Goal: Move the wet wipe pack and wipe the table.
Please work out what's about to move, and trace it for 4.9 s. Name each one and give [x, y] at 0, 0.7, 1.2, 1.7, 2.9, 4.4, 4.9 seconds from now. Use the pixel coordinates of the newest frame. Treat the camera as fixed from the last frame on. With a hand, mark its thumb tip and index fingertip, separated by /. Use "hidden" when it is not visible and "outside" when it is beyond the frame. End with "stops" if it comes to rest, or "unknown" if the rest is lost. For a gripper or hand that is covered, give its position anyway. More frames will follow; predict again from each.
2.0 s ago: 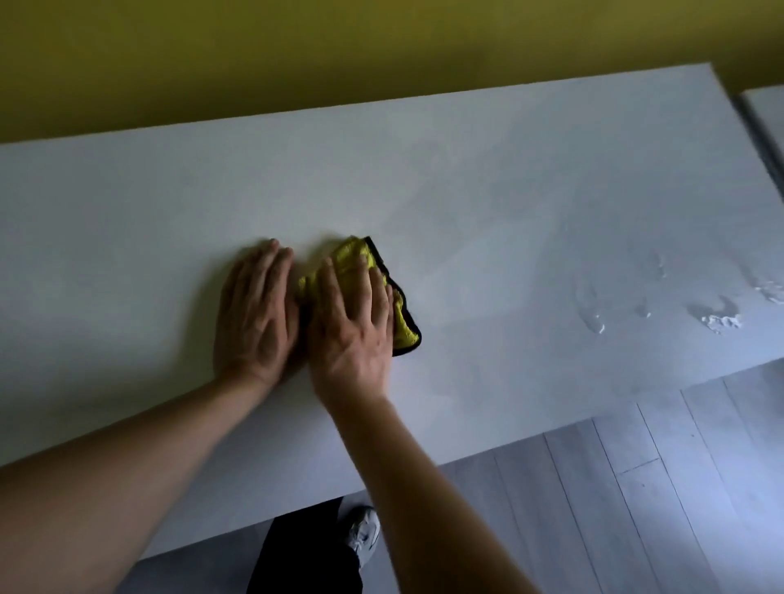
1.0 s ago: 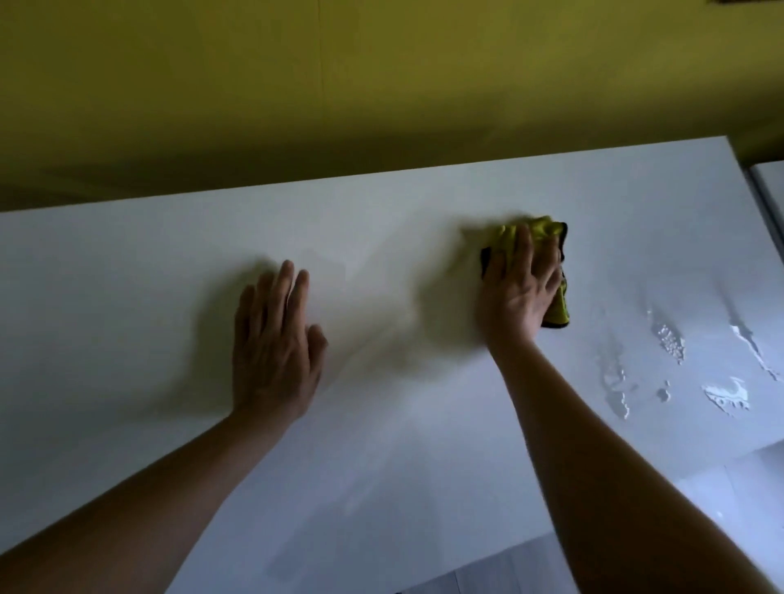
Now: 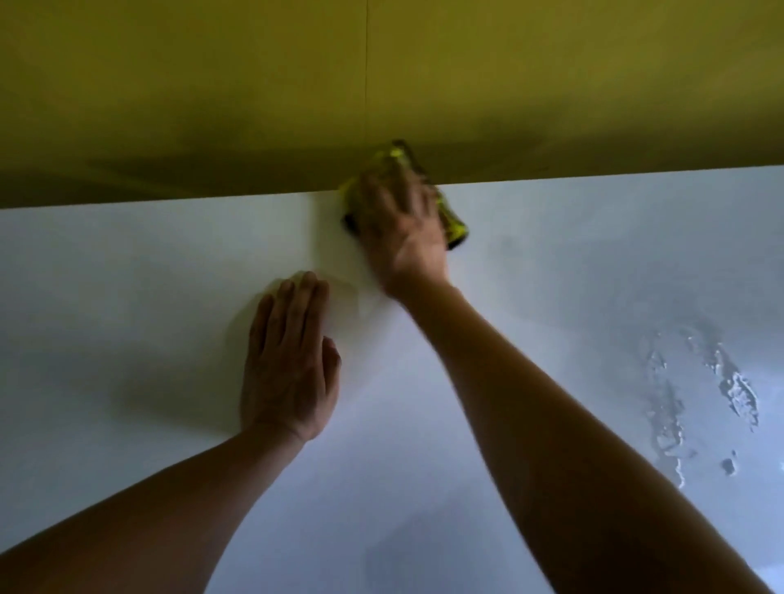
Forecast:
yellow cleaning cloth with black trim: [404, 200] [499, 243] [429, 307] [536, 201] [550, 251] [714, 384] [573, 478]
left hand: [322, 338]/[313, 282] [323, 337]/[312, 282] [334, 337]/[319, 292] [504, 338]/[496, 288] [510, 333]/[491, 288] [504, 336]/[498, 291] [512, 354]/[517, 315]
right hand: [355, 217]/[366, 175] [450, 247]/[472, 208] [379, 330]/[390, 284] [497, 216]/[500, 179] [516, 271]/[521, 230] [664, 377]/[693, 344] [518, 502]/[538, 450]

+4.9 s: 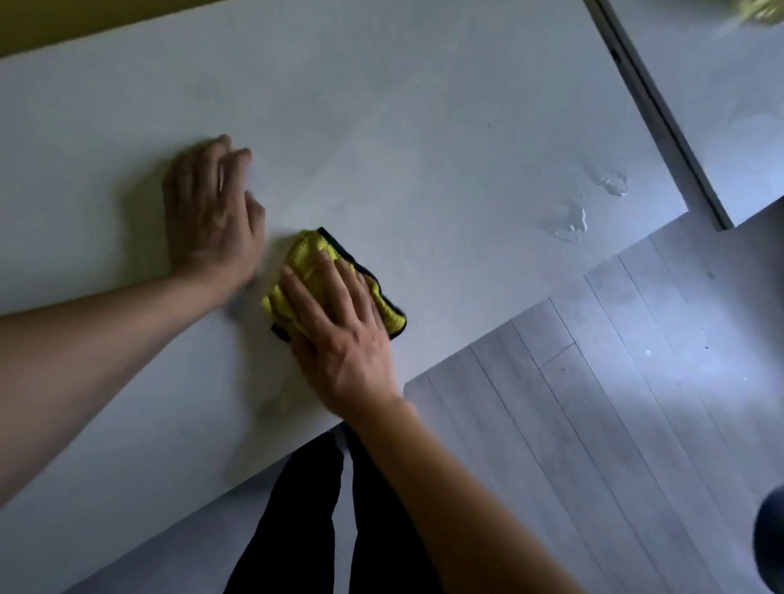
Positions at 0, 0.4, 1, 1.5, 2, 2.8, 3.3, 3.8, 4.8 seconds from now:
yellow cleaning cloth with black trim: [332, 289] [497, 249] [544, 257] [572, 219] [544, 235] [526, 183] [518, 149] [624, 84] [419, 41]
left hand: [243, 196]/[237, 154] [313, 275]/[312, 225] [315, 277]/[313, 228] [446, 209]/[435, 169] [453, 200]/[446, 158] [445, 196]/[431, 154] [442, 196]/[424, 160] [440, 197]/[422, 152] [438, 199]/[418, 157]
right hand: [284, 329]/[287, 275] [462, 246]/[485, 212] [517, 258]/[532, 222] [537, 229]/[552, 196] [511, 254]/[519, 215] [491, 211]/[486, 172] [479, 170]/[489, 129] [603, 62]/[621, 37] [384, 74]/[373, 34]

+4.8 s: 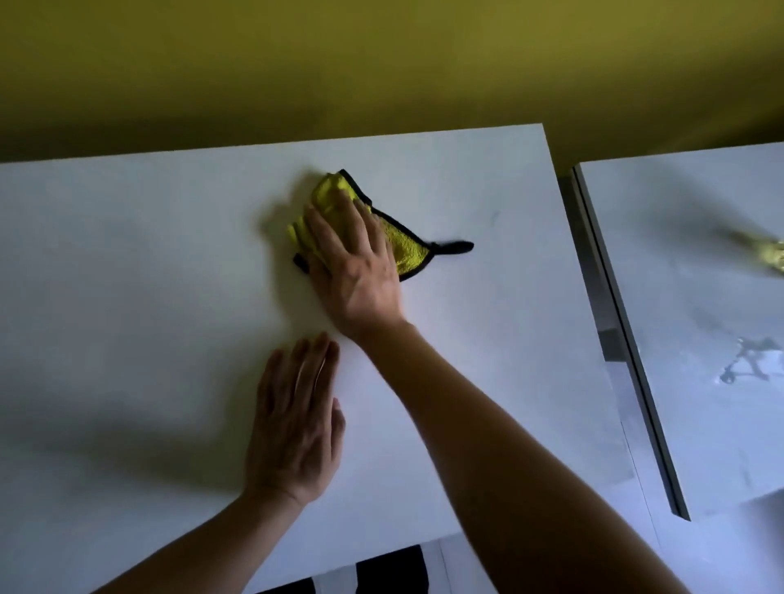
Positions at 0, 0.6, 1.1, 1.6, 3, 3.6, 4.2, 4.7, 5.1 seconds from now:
yellow cleaning cloth with black trim: [358, 230] [412, 212] [513, 154] [498, 142] [544, 154] [577, 265] [602, 366] [567, 232] [625, 427]
left hand: [328, 396]/[323, 343] [334, 315]/[322, 269] [329, 295]/[310, 247] [332, 293]/[312, 245] [448, 333]/[451, 283] stops
right hand: [306, 257]/[311, 214] [366, 234]/[375, 191] [470, 135]/[494, 109] [457, 139]/[473, 110] [534, 154]/[554, 137] [559, 274]/[587, 250] [579, 379]/[613, 352] [551, 239]/[574, 215] [599, 432]/[631, 404]

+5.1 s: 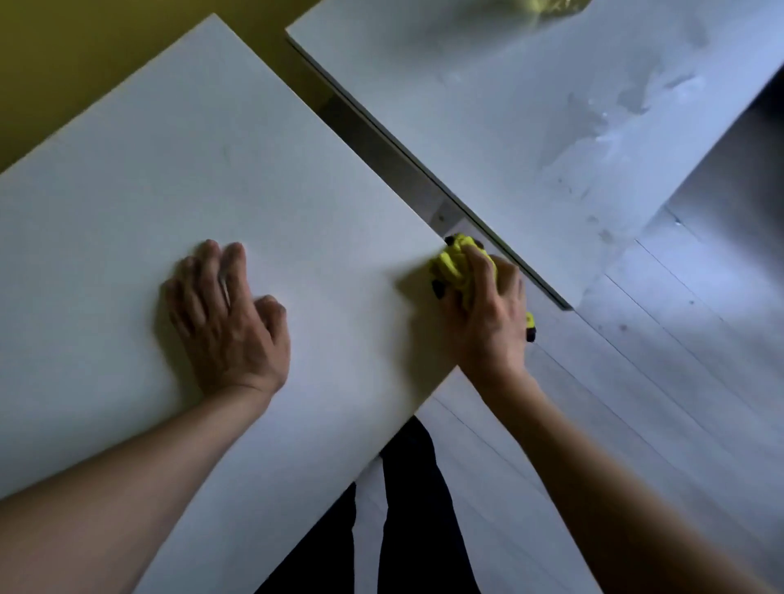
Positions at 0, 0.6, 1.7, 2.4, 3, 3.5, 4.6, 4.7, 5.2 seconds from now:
yellow cleaning cloth with black trim: [469, 272] [484, 288] [507, 298] [438, 373] [304, 524] [379, 445] outside outside [254, 575]
left hand: [256, 300]/[226, 251] [260, 300]/[230, 252] [257, 527]/[278, 463] [258, 525]/[277, 464] [241, 523]/[261, 465] outside/[169, 558] outside outside outside
right hand: [448, 293]/[466, 247] [468, 297]/[497, 270] [486, 312]/[525, 306] [415, 385]/[466, 374] [273, 539]/[337, 516] [353, 457]/[406, 443] outside outside [226, 591]/[285, 570]

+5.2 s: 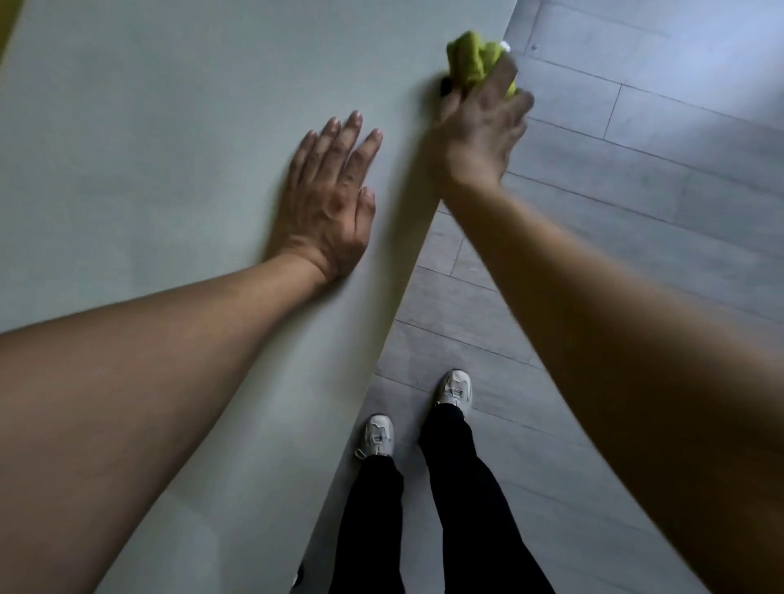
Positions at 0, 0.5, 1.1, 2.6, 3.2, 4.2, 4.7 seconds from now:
yellow cleaning cloth with black trim: [477, 65] [410, 248] [335, 456] [333, 440] [286, 567] outside outside
left hand: [366, 189]/[370, 132] [305, 358]/[305, 300] [286, 414]/[290, 355] outside outside outside outside
right hand: [457, 93]/[502, 59] [388, 272]/[439, 237] [310, 483]/[361, 435] [315, 465]/[366, 427] [269, 593]/[314, 551] outside outside

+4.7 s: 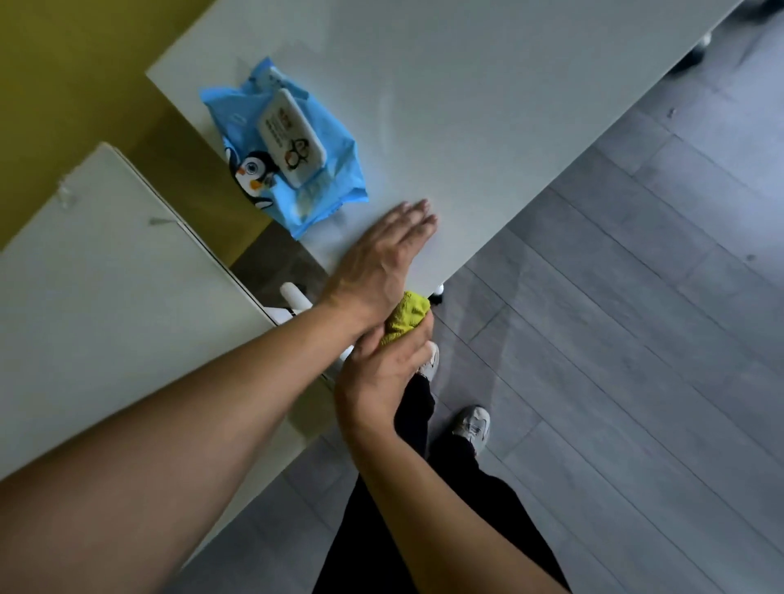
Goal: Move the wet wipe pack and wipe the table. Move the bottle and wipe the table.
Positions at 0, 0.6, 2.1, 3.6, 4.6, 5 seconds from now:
yellow cleaning cloth with black trim: [407, 316] [480, 166] [269, 229] [238, 173] [230, 172] [139, 93]
blue penguin wet wipe pack: [287, 147] [289, 147] [338, 76] stops
left hand: [391, 244]/[428, 209] [336, 235]/[302, 173] [435, 229]/[386, 230] [432, 228]/[385, 232] [360, 219]/[319, 211] [268, 160]/[250, 162]
right hand: [378, 324]/[428, 309] [463, 203]/[510, 138] [305, 223]/[253, 254] [268, 189]/[245, 205] [258, 184]/[237, 198] [142, 96]/[117, 86]

